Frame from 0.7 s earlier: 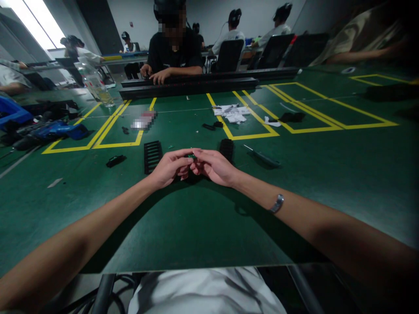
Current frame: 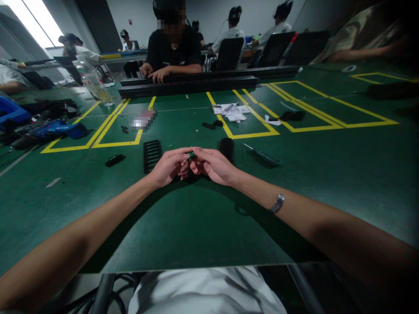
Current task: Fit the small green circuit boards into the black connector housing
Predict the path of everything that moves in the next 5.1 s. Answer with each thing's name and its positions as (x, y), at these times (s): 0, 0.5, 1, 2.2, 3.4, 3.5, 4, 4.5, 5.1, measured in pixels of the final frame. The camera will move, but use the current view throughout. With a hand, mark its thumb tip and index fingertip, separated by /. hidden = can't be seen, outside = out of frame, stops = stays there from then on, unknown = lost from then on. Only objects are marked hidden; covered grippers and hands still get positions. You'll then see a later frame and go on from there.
black connector housing with green circuit board: (192, 156) (196, 155) (192, 152) (190, 152) (187, 155) (187, 155) (187, 160) stops
left hand: (191, 157)/(198, 149) (197, 164)/(200, 146) (196, 163)/(196, 144) (198, 162)/(198, 145) (200, 161)/(199, 153) (199, 161)/(198, 153) (200, 164)/(203, 156) (200, 163)/(201, 160) (200, 162)/(200, 161)
right hand: (194, 150)/(190, 157) (196, 144)/(198, 158) (191, 158)/(190, 158) (189, 160)/(187, 162) (191, 158)/(193, 163) (191, 157)/(191, 162) (191, 163)/(191, 170) stops

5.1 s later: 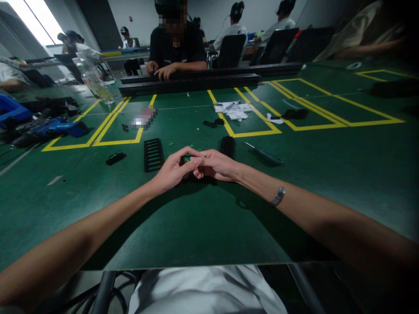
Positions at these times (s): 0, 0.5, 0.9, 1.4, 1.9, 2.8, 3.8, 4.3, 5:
black connector housing with green circuit board: (187, 160) (190, 155) (192, 156) (191, 153) (185, 147) (184, 148) (182, 152) (183, 155) (182, 160)
dark green screwdriver: (265, 155) (265, 155) (265, 155) (265, 155) (265, 155) (265, 155) (265, 155) (263, 149) (219, 159)
left hand: (201, 160)/(201, 159) (196, 158)/(202, 152) (192, 161)/(201, 152) (191, 157)/(200, 148) (185, 150)/(193, 141) (185, 150)/(193, 143) (182, 154)/(192, 149) (185, 157)/(194, 152) (186, 160)/(193, 159)
right hand: (193, 160)/(192, 166) (195, 153)/(192, 166) (197, 148)/(189, 164) (195, 146)/(188, 161) (195, 144)/(195, 147) (194, 148)/(197, 150) (259, 134)/(264, 135) (257, 147)/(264, 150) (214, 166)/(204, 160)

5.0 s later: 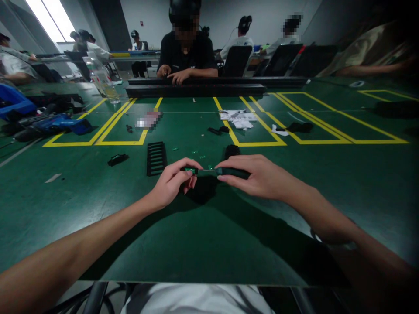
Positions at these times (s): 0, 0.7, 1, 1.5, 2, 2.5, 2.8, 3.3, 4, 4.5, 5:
dark green screwdriver: (228, 173) (225, 175) (224, 176) (221, 175) stops
right hand: (223, 180)/(213, 173) (220, 181)/(213, 172) (220, 182)/(213, 172) (218, 182)/(211, 173) (216, 182)/(209, 173) stops

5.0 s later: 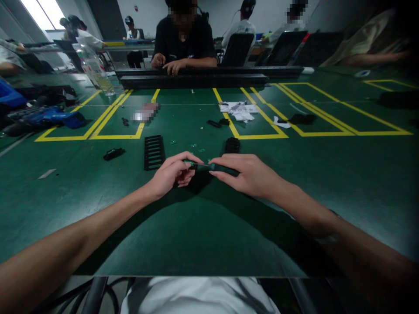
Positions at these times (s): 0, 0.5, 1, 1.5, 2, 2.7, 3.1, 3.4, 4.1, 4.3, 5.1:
black connector housing with green circuit board: (191, 164) (191, 163) (190, 164) (191, 168) (192, 169) (193, 170) (202, 174) stops
dark green screwdriver: (219, 168) (219, 168) (224, 163) (244, 140) (260, 144) (258, 147) (265, 148) stops
left hand: (191, 166)/(201, 164) (192, 165)/(200, 163) (191, 165)/(199, 163) (194, 171)/(204, 166) (197, 174)/(207, 166) (199, 175)/(209, 164) (203, 181)/(212, 163) (202, 181)/(212, 161) (200, 178)/(208, 161) (201, 179)/(209, 161) (206, 180)/(215, 167)
right hand: (215, 174)/(209, 166) (213, 174)/(208, 168) (217, 168)/(212, 161) (236, 144)/(234, 137) (255, 143)/(258, 136) (253, 136)/(256, 135) (213, 168)/(212, 170) (207, 169)/(207, 172) (205, 170)/(206, 174) stops

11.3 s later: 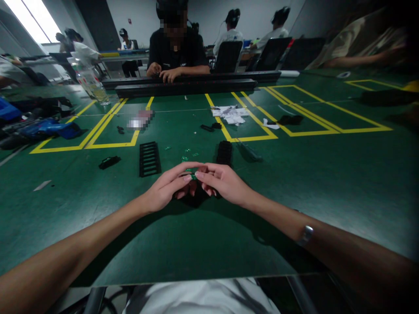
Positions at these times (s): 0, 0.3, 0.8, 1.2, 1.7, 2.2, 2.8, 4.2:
left hand: (192, 177)/(203, 166) (191, 176)/(202, 166) (189, 177)/(205, 170) (189, 176)/(207, 173) (189, 180)/(205, 172) (189, 179)/(207, 174) stops

